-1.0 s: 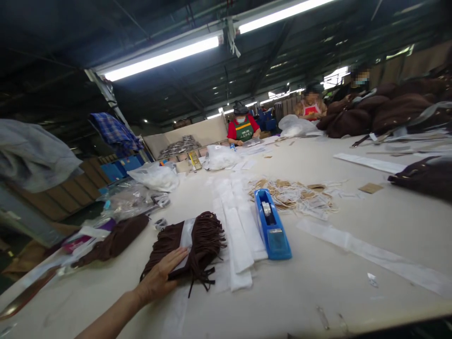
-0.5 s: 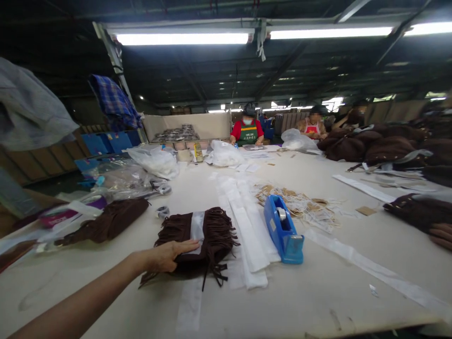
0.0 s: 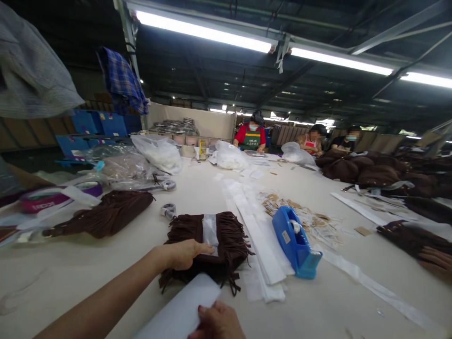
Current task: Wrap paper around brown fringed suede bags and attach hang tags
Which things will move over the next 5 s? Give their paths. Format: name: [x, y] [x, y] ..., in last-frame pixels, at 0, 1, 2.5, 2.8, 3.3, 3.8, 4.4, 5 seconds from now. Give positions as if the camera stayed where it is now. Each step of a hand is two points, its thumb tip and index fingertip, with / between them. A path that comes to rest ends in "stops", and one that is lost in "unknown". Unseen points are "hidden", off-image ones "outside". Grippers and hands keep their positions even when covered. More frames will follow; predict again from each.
white paper wrapping strip: [210, 234] [209, 237] [210, 240] [209, 239] [208, 242] [210, 238] [208, 246] [209, 244]
left hand: [184, 260]/[215, 251] [192, 281]/[214, 254] [199, 275]/[216, 263] [195, 272]/[209, 257] [191, 271]/[212, 252] [200, 272]/[217, 258] [203, 274]/[215, 260] [198, 273]/[216, 263]

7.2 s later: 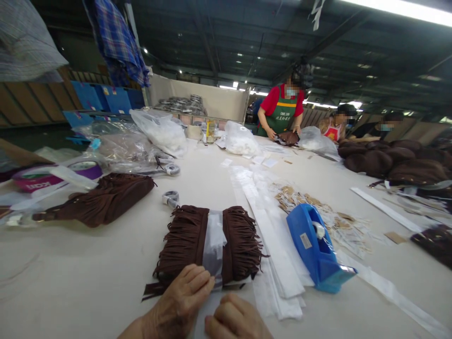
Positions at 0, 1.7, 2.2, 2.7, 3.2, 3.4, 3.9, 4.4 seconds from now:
piece of clear tape: hidden hidden [353, 283] [269, 276] [211, 245] [214, 239] [213, 242] hidden
right hand: [217, 317]/[212, 332] [349, 245]/[342, 258] [355, 279]/[346, 285] [272, 282]/[274, 296] [214, 241]/[216, 246] [217, 237]/[220, 242] [216, 240]/[217, 241] [217, 231]/[219, 218]

